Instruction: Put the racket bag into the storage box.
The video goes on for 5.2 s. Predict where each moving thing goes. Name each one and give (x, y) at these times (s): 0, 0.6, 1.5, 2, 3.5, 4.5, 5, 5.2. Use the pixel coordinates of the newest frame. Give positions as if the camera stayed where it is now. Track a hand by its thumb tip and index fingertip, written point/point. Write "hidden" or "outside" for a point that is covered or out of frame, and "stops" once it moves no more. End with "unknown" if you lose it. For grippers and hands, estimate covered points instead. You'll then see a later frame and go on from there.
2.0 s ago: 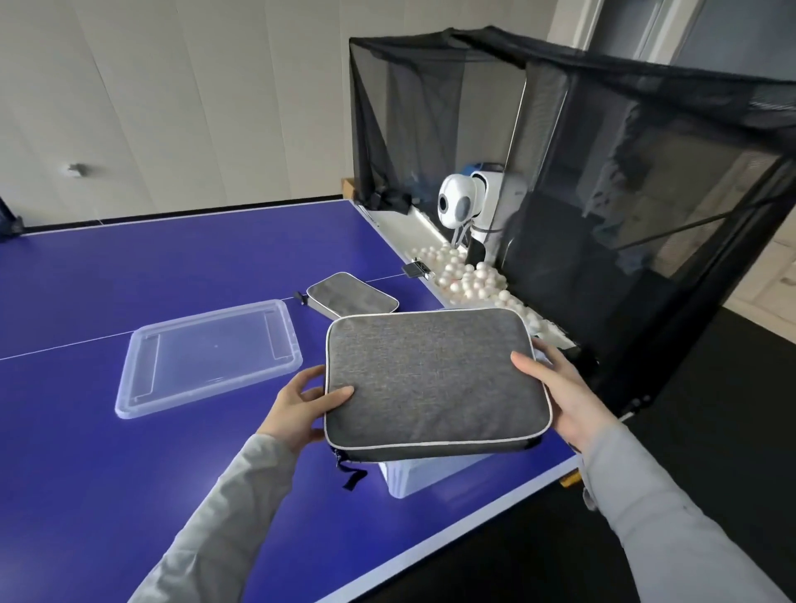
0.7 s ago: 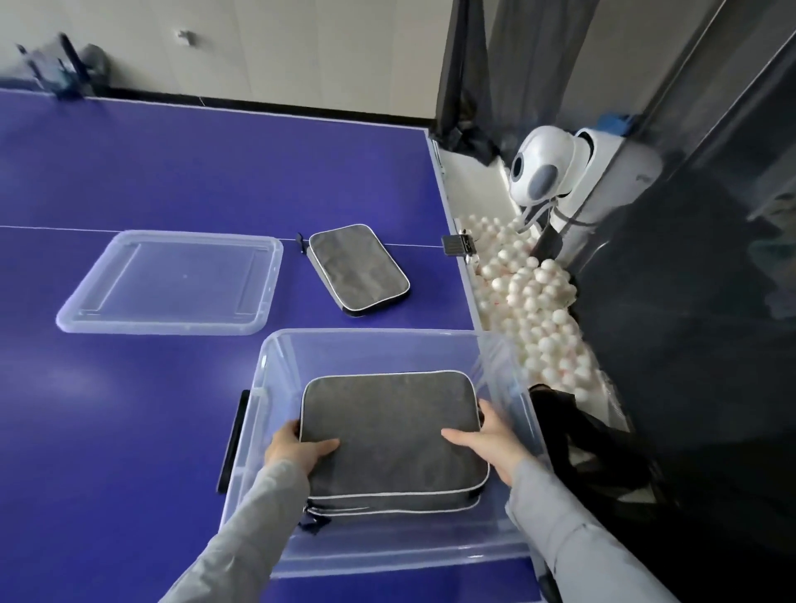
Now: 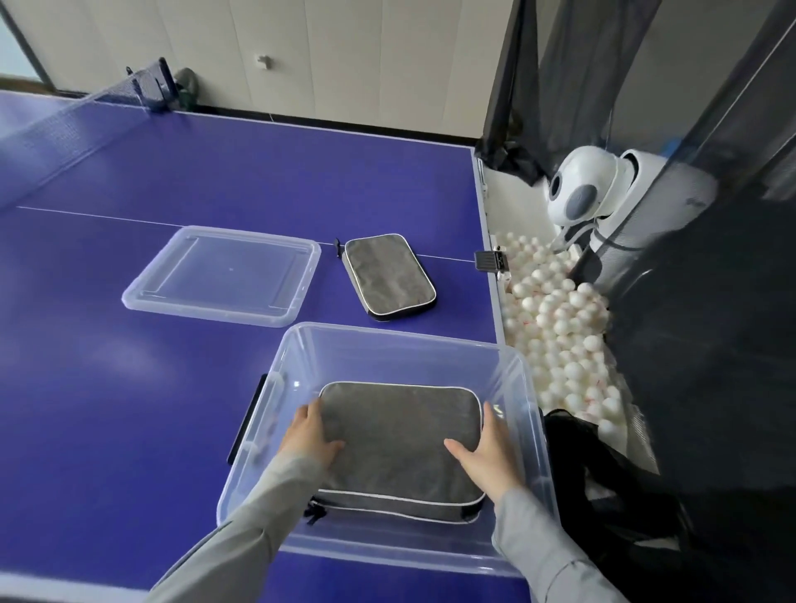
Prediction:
left hand: (341, 441)/(320, 398) (163, 434)/(141, 381) outside outside outside outside outside outside
right hand: (446, 440)/(483, 403) (265, 415)/(270, 368) outside outside outside outside outside outside

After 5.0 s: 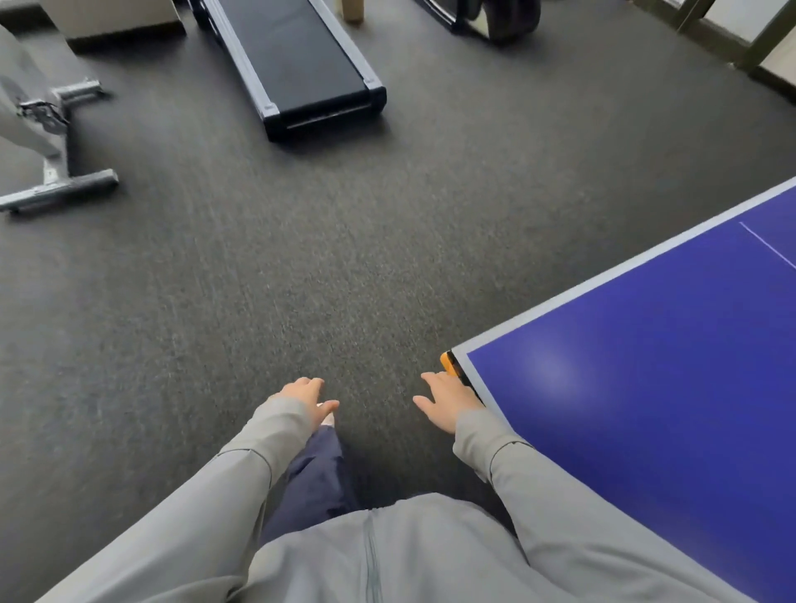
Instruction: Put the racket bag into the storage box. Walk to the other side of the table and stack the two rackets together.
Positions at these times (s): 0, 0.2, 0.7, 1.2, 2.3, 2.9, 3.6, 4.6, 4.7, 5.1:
left hand: (335, 399)/(319, 381) (326, 322)/(313, 312) (369, 229)/(366, 218) (473, 176)/(468, 172) (744, 166)/(755, 169) outside outside outside outside outside
right hand: (416, 394)/(424, 373) (398, 328)/(409, 315) (413, 245)/(428, 249) (503, 198)/(515, 212) (730, 199)/(743, 223) outside outside outside outside outside

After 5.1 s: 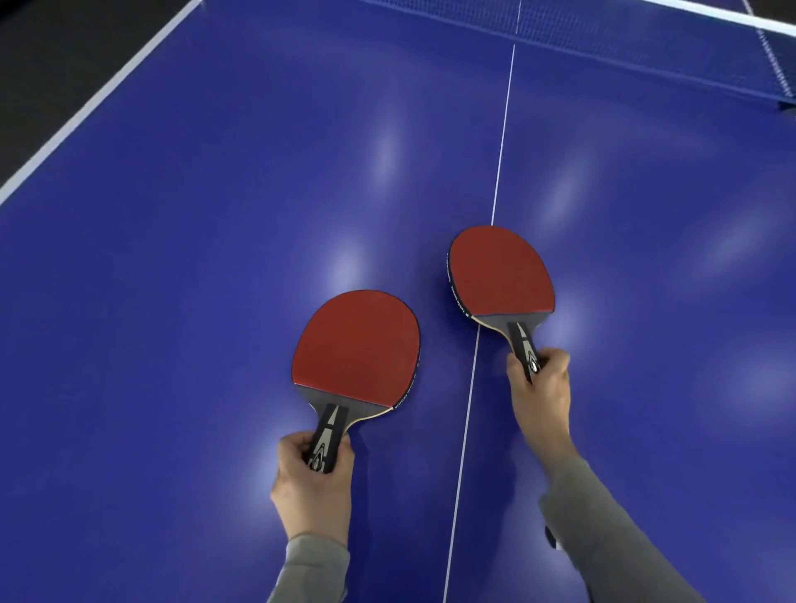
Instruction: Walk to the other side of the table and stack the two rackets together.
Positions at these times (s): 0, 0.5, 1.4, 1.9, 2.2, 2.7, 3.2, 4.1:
red table tennis racket: (356, 357) (431, 442) (388, 432) (388, 437) (389, 431) (437, 449) (414, 515) outside
red table tennis racket: (501, 280) (569, 438) (448, 455) (449, 455) (447, 447) (434, 439) (405, 493) outside
left hand: (343, 435)/(319, 441) (439, 548)/(415, 537) outside/(427, 539) outside/(427, 540) (470, 586)/(426, 530) (428, 556)/(403, 527) outside/(357, 602) outside
right hand: (511, 358)/(531, 362) (559, 556)/(585, 576) (418, 566)/(451, 578) (437, 570)/(462, 563) (515, 574)/(531, 565) outside/(566, 577) outside outside

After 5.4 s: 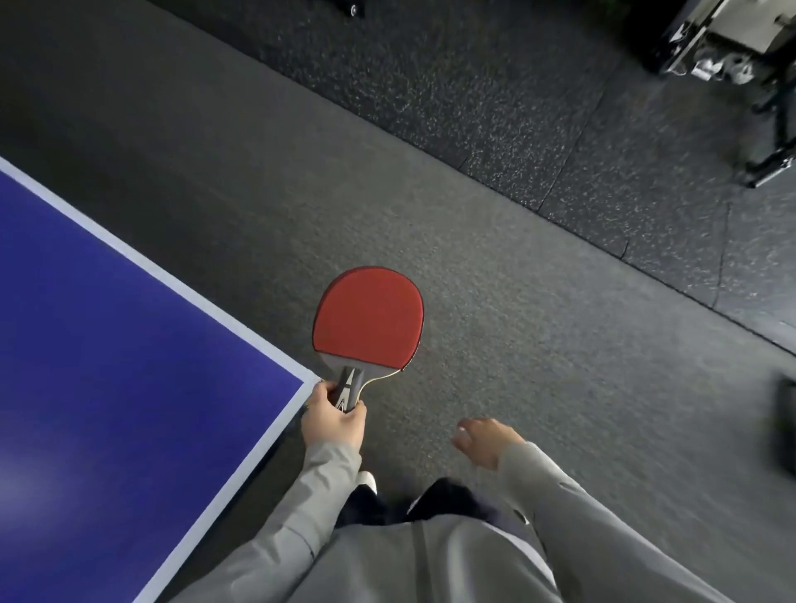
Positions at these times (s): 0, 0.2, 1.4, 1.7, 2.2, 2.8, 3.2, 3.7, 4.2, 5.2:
red table tennis racket: (367, 326) (339, 290) (180, 97) (158, 66) (90, 7) outside outside outside outside outside
red table tennis racket: (367, 323) (338, 288) (179, 97) (157, 66) (89, 8) outside outside outside outside outside
left hand: (358, 400)/(342, 389) (342, 358)/(324, 349) (215, 127)/(198, 132) (189, 86)/(171, 92) (124, 21)/(109, 28) outside outside outside outside outside
right hand: (456, 436)/(461, 430) (446, 386)/(453, 388) (295, 120)/(297, 125) (273, 88)/(277, 98) (197, 32)/(204, 43) outside/(131, 4) outside outside outside outside

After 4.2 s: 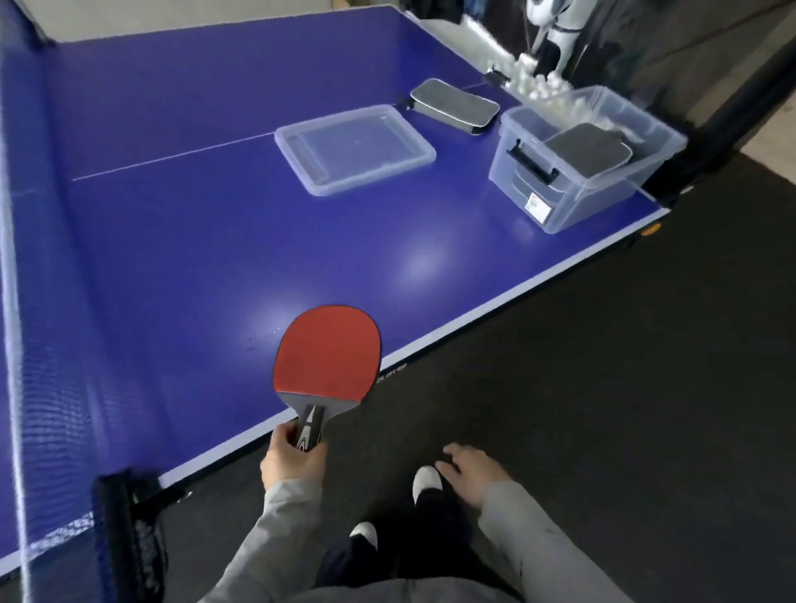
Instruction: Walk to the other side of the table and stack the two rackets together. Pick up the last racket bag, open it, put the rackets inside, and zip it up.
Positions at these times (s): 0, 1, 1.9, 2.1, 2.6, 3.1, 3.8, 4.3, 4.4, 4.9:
red table tennis racket: (326, 362) (161, 341) (158, 353) (151, 355) stops
red table tennis racket: (326, 359) (157, 336) (155, 349) (146, 345) stops
left hand: (321, 436)/(305, 426) (183, 390)/(170, 385) (190, 398)/(158, 404) (196, 384)/(140, 391) (309, 305)/(280, 279) (454, 258)/(425, 230) (596, 155)/(569, 130) (565, 112)/(536, 95) (557, 109)/(528, 94) (535, 96)/(505, 87)
right hand: (437, 458)/(443, 445) (317, 329)/(313, 306) (299, 342)/(299, 313) (301, 339)/(301, 310) (363, 290)/(369, 265) (490, 259)/(494, 233) (645, 192)/(656, 168) (633, 123)/(636, 102) (624, 113)/(625, 93) (585, 86)/(577, 69)

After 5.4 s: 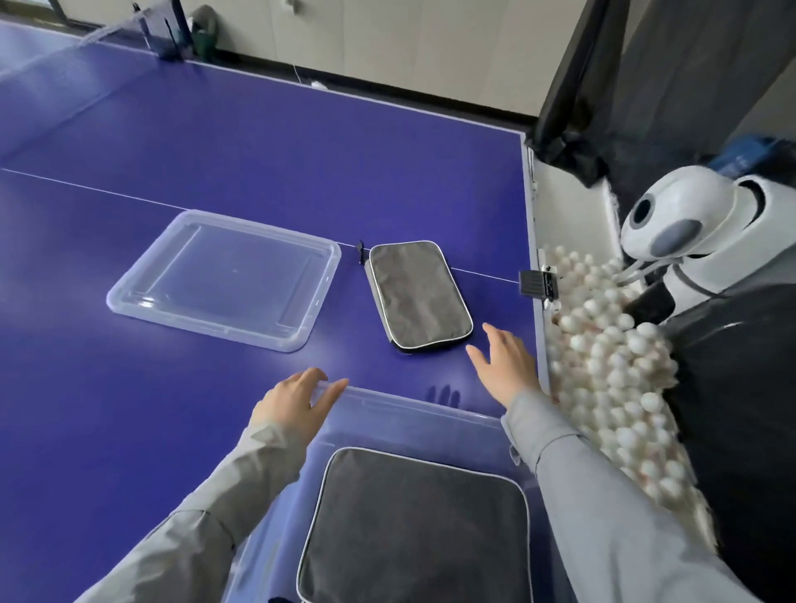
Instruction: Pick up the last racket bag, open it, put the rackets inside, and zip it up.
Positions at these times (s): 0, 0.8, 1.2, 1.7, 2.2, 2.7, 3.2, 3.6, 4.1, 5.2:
gray racket bag with white piping: (419, 295) (419, 295) (418, 290) (424, 254) (316, 352) outside outside outside outside outside
left hand: (341, 379)/(324, 386) (340, 381)/(322, 395) (343, 382)/(324, 395) (340, 377)/(326, 379) (232, 354)/(254, 354) outside outside outside outside outside
right hand: (471, 345)/(487, 324) (443, 315)/(469, 309) (443, 309)/(469, 295) (466, 278)/(490, 264) (395, 398)/(425, 368) (71, 547)/(88, 506) outside outside outside outside

